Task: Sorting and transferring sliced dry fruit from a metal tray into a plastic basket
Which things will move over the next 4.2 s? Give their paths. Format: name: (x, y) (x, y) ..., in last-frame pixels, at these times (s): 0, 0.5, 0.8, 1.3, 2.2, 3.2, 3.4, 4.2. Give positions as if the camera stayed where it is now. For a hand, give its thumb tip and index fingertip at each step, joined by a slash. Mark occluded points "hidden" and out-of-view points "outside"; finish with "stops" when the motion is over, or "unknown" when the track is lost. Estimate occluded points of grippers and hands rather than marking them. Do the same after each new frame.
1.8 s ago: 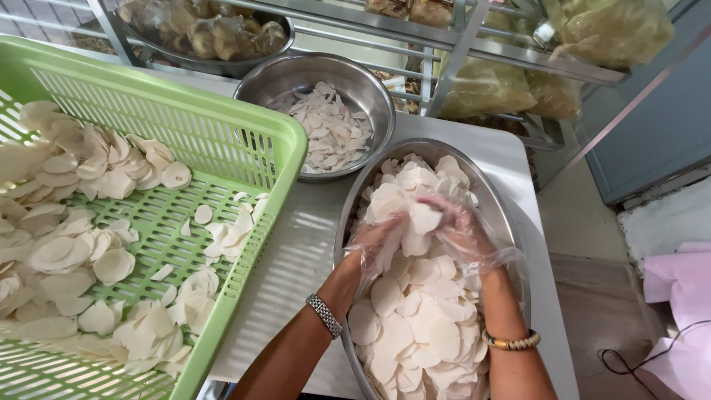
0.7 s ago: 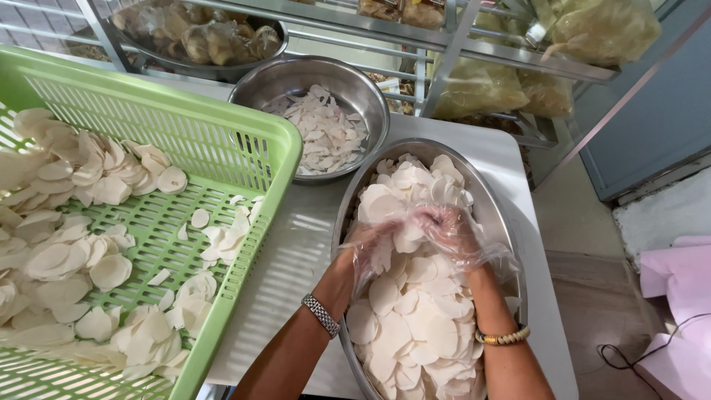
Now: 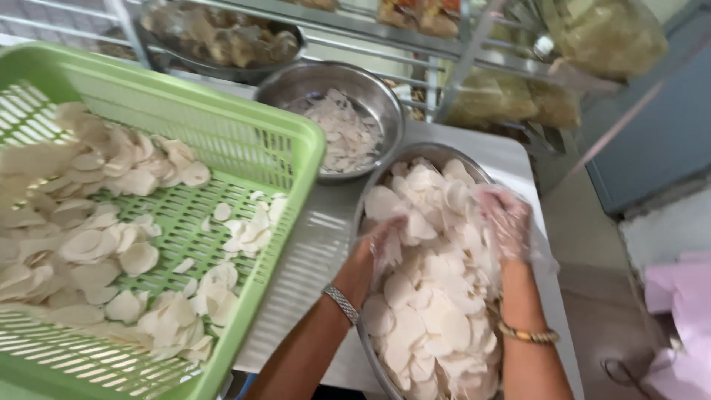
left hand: (399, 198)/(395, 207) (359, 149)/(373, 166) (389, 194)/(410, 214) (403, 214)/(423, 234) (435, 213)/(424, 224) (411, 205)/(424, 224) (418, 225)/(422, 237) (432, 208)/(415, 226)
right hand: (479, 194)/(477, 192) (383, 126)/(380, 123) (454, 213)/(440, 192) (437, 226)/(435, 222) (438, 221)/(446, 207) (416, 241)/(426, 212) (423, 241)/(424, 212) (453, 213)/(456, 201)

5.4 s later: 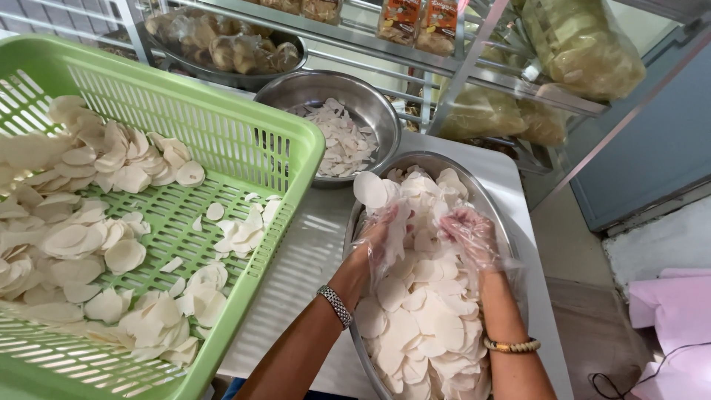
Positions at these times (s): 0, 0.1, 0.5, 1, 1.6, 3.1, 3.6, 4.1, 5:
handful of white dried fruit slices: (381, 202) (388, 203) (418, 224) (413, 219) (403, 214) (383, 200) (382, 203) (396, 208) (407, 209)
left hand: (399, 204)/(404, 203) (403, 211)/(405, 212) (414, 242)/(419, 241) (417, 217)/(413, 225) (409, 215)/(403, 215) (381, 188)/(376, 201) (383, 195)/(383, 202) (396, 202)/(410, 205) (406, 219)/(399, 220)
right hand: (441, 217)/(445, 215) (446, 213)/(450, 211) (439, 203)/(442, 188) (448, 201)/(453, 196) (481, 199)/(485, 193) (448, 196)/(453, 188) (494, 281)/(472, 262) (471, 270)/(458, 266) (445, 213)/(453, 201)

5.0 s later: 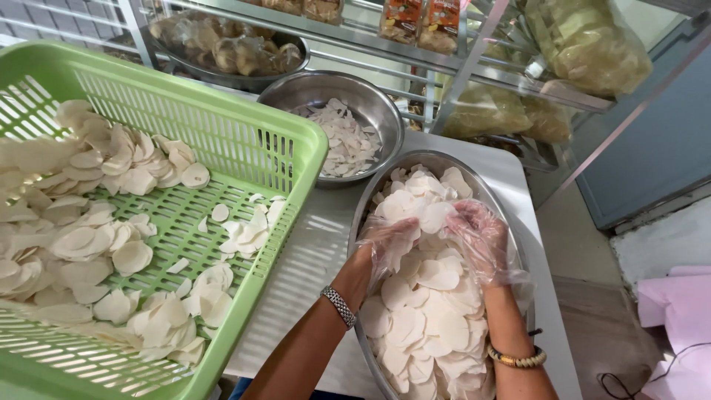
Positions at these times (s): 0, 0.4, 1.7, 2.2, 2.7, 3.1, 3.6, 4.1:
handful of white dried fruit slices: (411, 211) (414, 215) (411, 223) (401, 221) (408, 226) (399, 228) (366, 200) (372, 205)
left hand: (410, 221)/(403, 222) (416, 217)/(408, 220) (400, 201)/(405, 215) (417, 187)/(420, 199) (413, 221)/(414, 230) (403, 232)/(408, 218) (373, 201)/(356, 194) (372, 213)/(361, 201)
right hand: (449, 215)/(458, 203) (453, 219)/(460, 207) (435, 224)/(441, 195) (420, 236)/(429, 215) (420, 238)/(421, 237) (402, 85)/(399, 89) (428, 256)/(411, 237) (434, 241)/(423, 238)

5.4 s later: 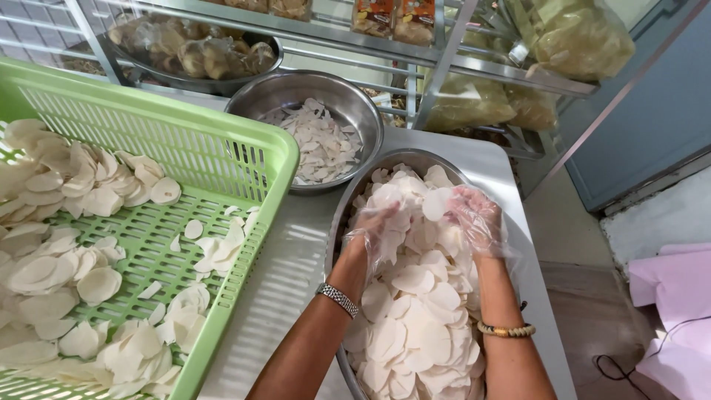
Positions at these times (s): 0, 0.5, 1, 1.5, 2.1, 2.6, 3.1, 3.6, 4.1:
handful of white dried fruit slices: (390, 207) (376, 199) (388, 198) (405, 202) (402, 203) (376, 197) (389, 205) (391, 207) (397, 206)
left hand: (400, 204)/(398, 209) (398, 202)/(393, 205) (406, 202)/(400, 200) (407, 211)/(397, 208) (409, 214)/(402, 215) (373, 185)/(385, 188) (393, 197)/(397, 202) (368, 188)/(394, 192) (382, 185)/(392, 201)
right hand: (452, 200)/(456, 192) (422, 205)/(424, 200) (437, 198)/(440, 190) (432, 217)/(436, 194) (416, 215)/(422, 203) (421, 207)/(426, 183) (403, 224)/(408, 199) (421, 213)/(426, 199) (411, 211)/(417, 188)

